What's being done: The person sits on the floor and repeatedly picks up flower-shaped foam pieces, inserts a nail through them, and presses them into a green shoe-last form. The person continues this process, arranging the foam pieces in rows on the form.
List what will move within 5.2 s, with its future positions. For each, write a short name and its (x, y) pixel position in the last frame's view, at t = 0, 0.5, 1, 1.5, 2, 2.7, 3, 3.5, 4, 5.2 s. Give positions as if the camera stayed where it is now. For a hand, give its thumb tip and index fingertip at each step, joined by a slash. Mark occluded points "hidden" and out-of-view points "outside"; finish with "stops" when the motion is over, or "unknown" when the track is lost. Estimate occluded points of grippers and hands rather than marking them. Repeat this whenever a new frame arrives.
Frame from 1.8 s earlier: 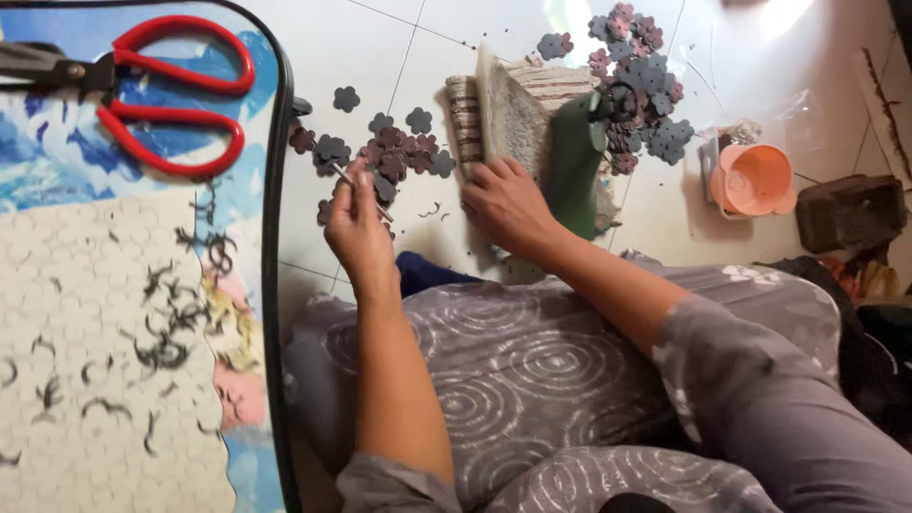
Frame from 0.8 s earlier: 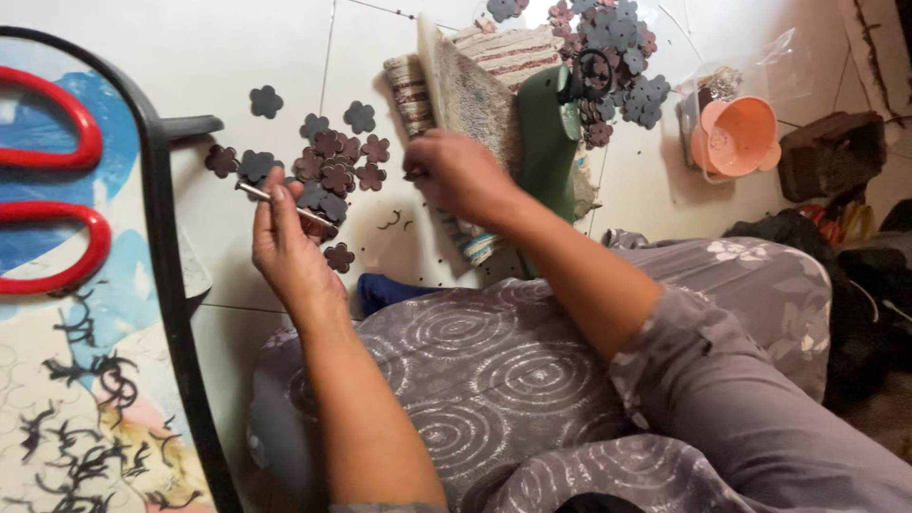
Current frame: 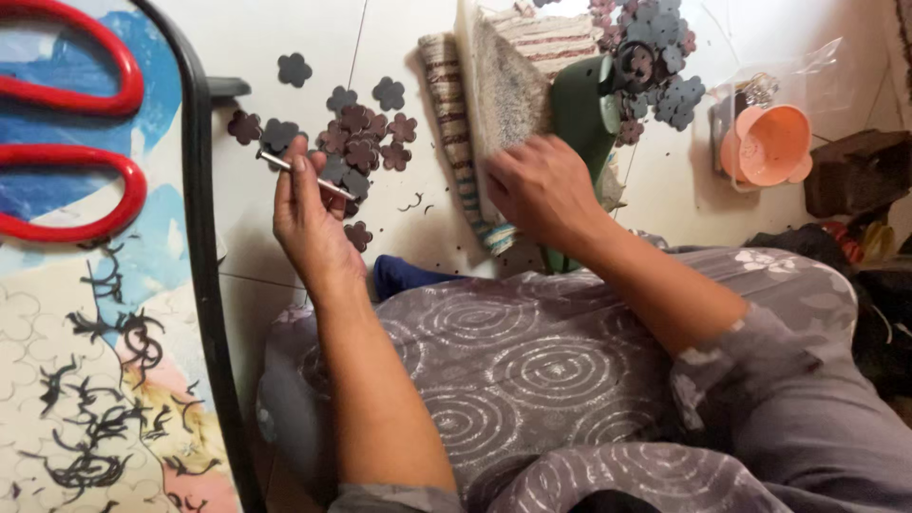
metal nail punch: (306, 175) (311, 172) (314, 174) (315, 171) (317, 168) (316, 171) (312, 172) (310, 172) (313, 172) (498, 170)
green shoe last: (581, 135) (581, 135) (581, 135) (581, 135) (581, 135) (581, 135) (581, 135) (581, 135) (581, 135) (644, 122)
maroon foam flower 1: (519, 160) (518, 182) stops
maroon foam flower 2: (402, 128) (404, 128) (509, 136) (505, 149) stops
maroon foam flower 3 with gray back: (388, 94) (388, 94) (388, 94) (388, 94) (386, 91) (496, 121) (499, 114) stops
maroon foam flower 4: (395, 157) (395, 157) (395, 157) (395, 157) (395, 157) (395, 157) (393, 160) (467, 89) (499, 74) (492, 81)
left hand: (298, 161)/(299, 140) (300, 159)/(305, 138) (305, 160)/(308, 139) (304, 157)/(311, 139) (306, 156)/(313, 136) (306, 158)/(311, 139) (298, 158)/(305, 139) (298, 160)/(304, 140) (302, 159)/(308, 141) (520, 173)/(516, 162)
right hand: (496, 184)/(503, 177) (406, 139)/(407, 117) (519, 128)/(509, 113) (484, 124)/(484, 110) (393, 79)/(389, 77) (498, 127)/(504, 117) (393, 158)/(400, 144) (465, 93)/(460, 81) (505, 73)/(499, 45) (581, 210)/(646, 142)

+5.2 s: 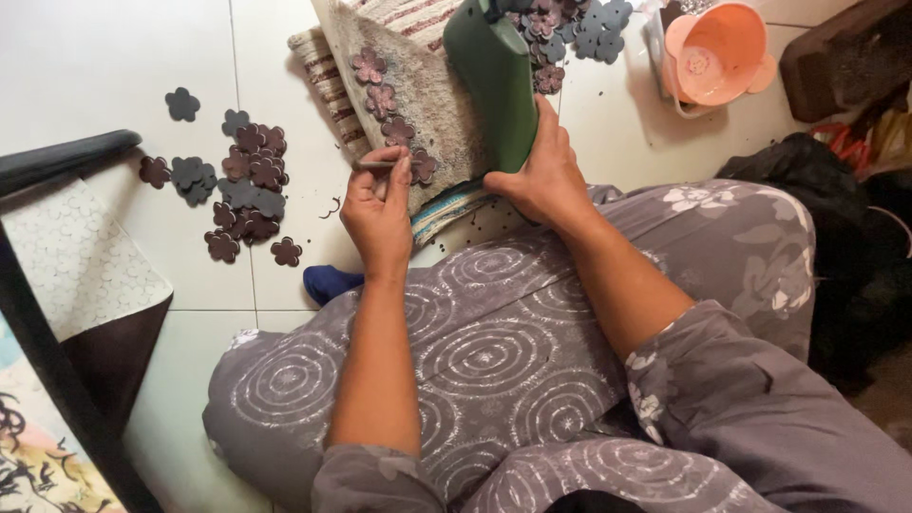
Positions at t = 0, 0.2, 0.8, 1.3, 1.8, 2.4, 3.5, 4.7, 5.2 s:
metal nail punch: (379, 164) (379, 164) (404, 161) (421, 163) (418, 158) hidden hidden (372, 128) (372, 121)
green shoe last: (497, 83) (498, 83) (501, 82) (496, 85) (448, 215) (421, 235) (407, 219) (507, 116) (519, 97)
left hand: (403, 161)/(397, 151) (403, 162)/(400, 156) (415, 162)/(412, 157) (425, 165)/(420, 155) (423, 169)/(411, 145) (426, 174)/(421, 167) (430, 167)/(427, 163) (366, 123)/(367, 102) (367, 113)/(377, 104)
right hand: (491, 183)/(546, 93) (490, 184)/(547, 94) (489, 186)/(548, 93) (505, 193)/(552, 83) (511, 257)/(522, 157) (507, 286)/(518, 164) (513, 271)/(511, 167) (568, 207)/(574, 95) (565, 204)/(566, 90)

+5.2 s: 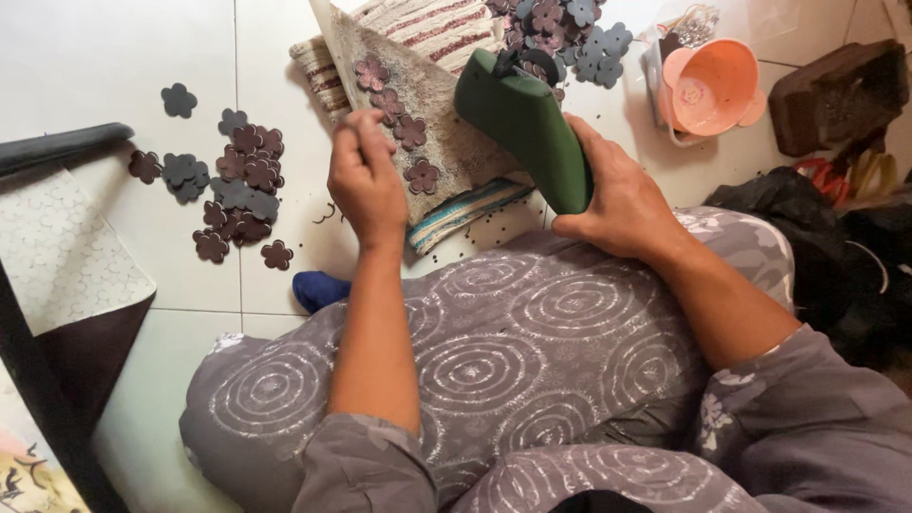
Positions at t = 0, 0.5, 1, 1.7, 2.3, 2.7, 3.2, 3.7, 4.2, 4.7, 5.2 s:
metal nail punch: (373, 131) (396, 115) (391, 132) (358, 108) (367, 116) (372, 116) (390, 107) (402, 120) (401, 121) (402, 122) hidden
green shoe last: (526, 127) (534, 123) (534, 122) (534, 121) (533, 120) (533, 120) (533, 120) (528, 128) (807, 72) (486, 96) (467, 119)
left hand: (369, 123)/(379, 115) (403, 122)/(397, 111) (401, 130)/(393, 132) (360, 95)/(361, 81) (372, 110)/(363, 81) (379, 110)/(369, 82) (400, 109)/(393, 83) (415, 125)/(413, 114) (410, 137)/(407, 120) (410, 134)/(404, 113) (407, 129)/(404, 112)
right hand: (560, 226)/(567, 115) (565, 221)/(573, 107) (567, 222)/(575, 108) (569, 222)/(575, 105) (569, 220)/(574, 105) (569, 221)/(573, 106) (569, 219)/(574, 106) (563, 225)/(573, 113) (525, 255)/(560, 138) (533, 264)/(562, 104) (509, 244)/(533, 117)

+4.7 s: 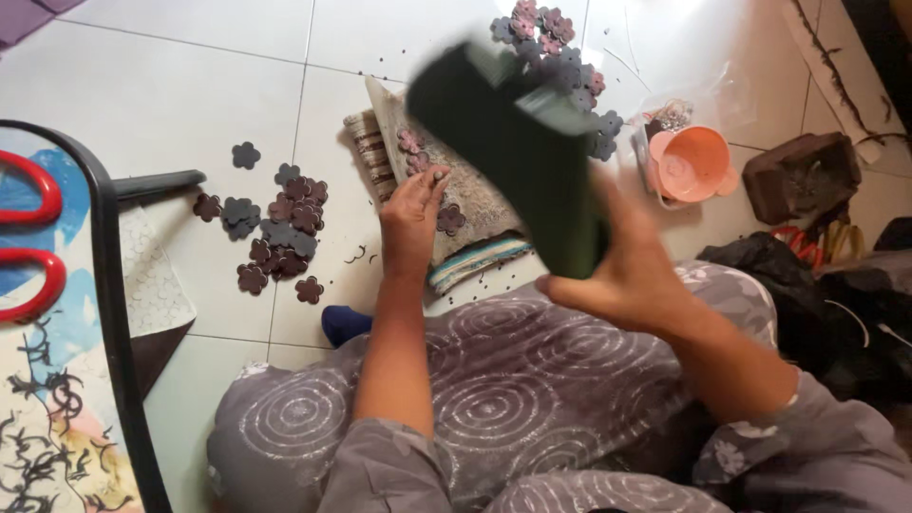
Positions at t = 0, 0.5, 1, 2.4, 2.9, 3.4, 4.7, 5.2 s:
metal nail punch: (437, 177) hidden hidden (391, 156) (396, 156) (419, 146) hidden hidden
green shoe last: (516, 154) (495, 173) (491, 194) (525, 176) (524, 175) (525, 167) (480, 149) (465, 161)
left hand: (443, 187)/(440, 170) (440, 183)/(439, 169) (437, 189)/(437, 181) (389, 153)/(392, 138) (404, 154)/(402, 142) (429, 148)/(426, 134) (422, 156)/(419, 139) (425, 165)/(426, 145)
right hand: (550, 285)/(573, 162) (527, 276)/(548, 174) (524, 281)/(539, 178) (544, 264)/(563, 176) (543, 264)/(562, 176) (556, 262)/(572, 157) (508, 253)/(526, 144) (495, 250)/(510, 148)

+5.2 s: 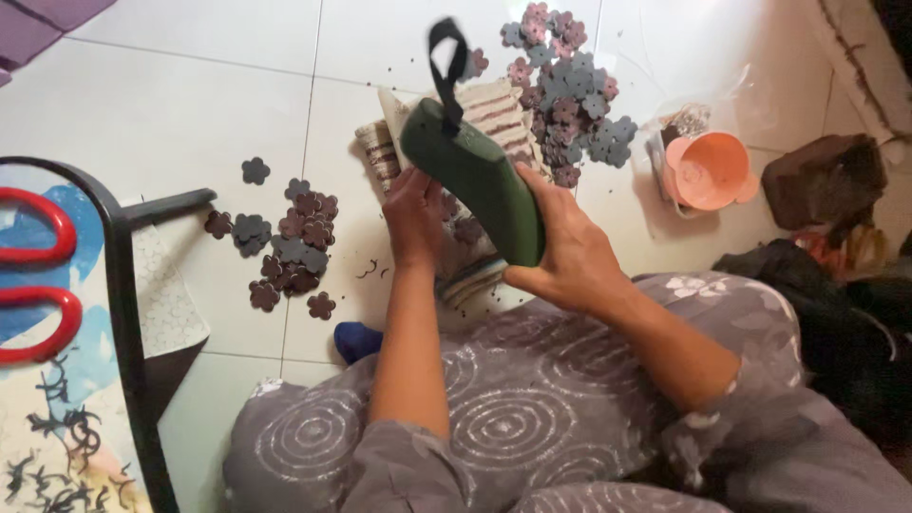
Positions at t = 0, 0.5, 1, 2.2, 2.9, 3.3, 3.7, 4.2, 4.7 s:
metal nail punch: hidden (419, 161) (394, 152) (419, 135) (443, 130) (441, 138) (440, 136) (440, 133) (413, 136)
green shoe last: (480, 180) (494, 210) (524, 174) (537, 165) (759, 97) (527, 138) (534, 114) (514, 127) (495, 173)
left hand: (437, 179)/(438, 159) (421, 167)/(421, 157) (396, 149)/(397, 136) (432, 140)/(428, 125) (443, 142)/(439, 123) (441, 150)/(440, 125) (444, 144)/(439, 125) (443, 142)/(436, 125) (424, 143)/(422, 132)
right hand: (512, 270)/(527, 167) (523, 288)/(533, 194) (544, 266)/(569, 181) (539, 258)/(563, 174) (536, 230)/(586, 142) (543, 259)/(564, 146) (510, 234)/(553, 135) (502, 242)/(527, 151) (518, 264)/(534, 164)

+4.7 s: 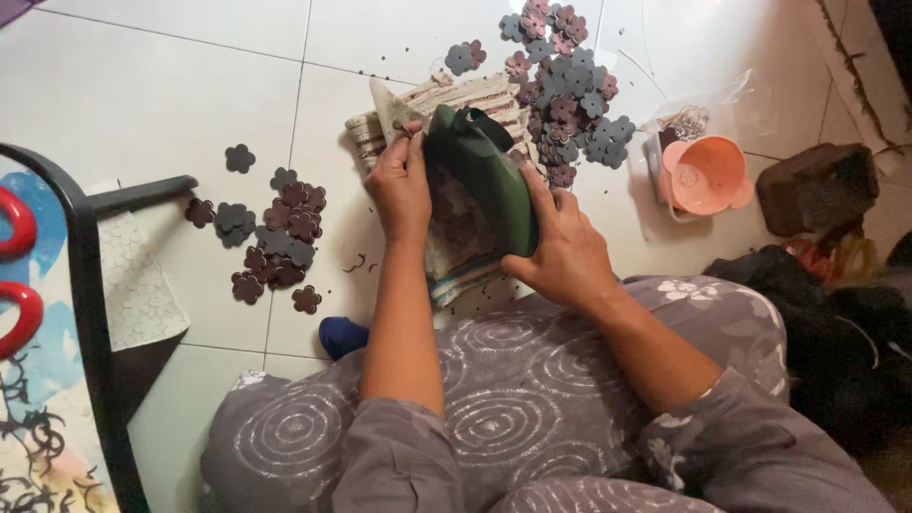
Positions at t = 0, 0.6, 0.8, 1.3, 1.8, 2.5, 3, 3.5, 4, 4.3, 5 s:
metal nail punch: (405, 130) (376, 230) (380, 264) (344, 231) (340, 225) (343, 225) (298, 220) (161, 232) (178, 227) (176, 230) (206, 220)
green shoe last: (487, 174) (518, 173) (512, 182) (501, 196) stops
maroon foam flower 1: (460, 227) (460, 227) (460, 227) (453, 224) (432, 212) (432, 193) (428, 157) hidden hidden hidden hidden
maroon foam flower 2: (438, 204) (438, 204) (438, 204) (438, 204) (433, 206) (434, 190) (431, 155) hidden hidden hidden hidden
maroon foam flower 3 with gray back: (428, 176) (428, 176) (428, 176) (428, 176) (428, 176) (432, 181) (429, 152) hidden hidden hidden hidden
bunch of dark foam flowers: hidden hidden hidden hidden hidden (301, 198) (301, 198) (301, 198) (298, 202) (291, 211) (413, 143)
left hand: (416, 137)/(415, 126) (376, 230)/(388, 221) (383, 257)/(397, 247) (345, 222)/(356, 212) (343, 218)/(354, 211) (344, 219)/(355, 210) (299, 215)/(308, 200) (182, 231)/(193, 213) (189, 230)/(197, 210) (189, 228)/(198, 209) (216, 221)/(229, 204)
right hand: (509, 266)/(528, 165) (520, 263)/(562, 174) (506, 266)/(557, 184) (461, 235)/(455, 197) (446, 212)/(425, 192) (443, 185)/(427, 162) (439, 157)/(424, 132) unknown

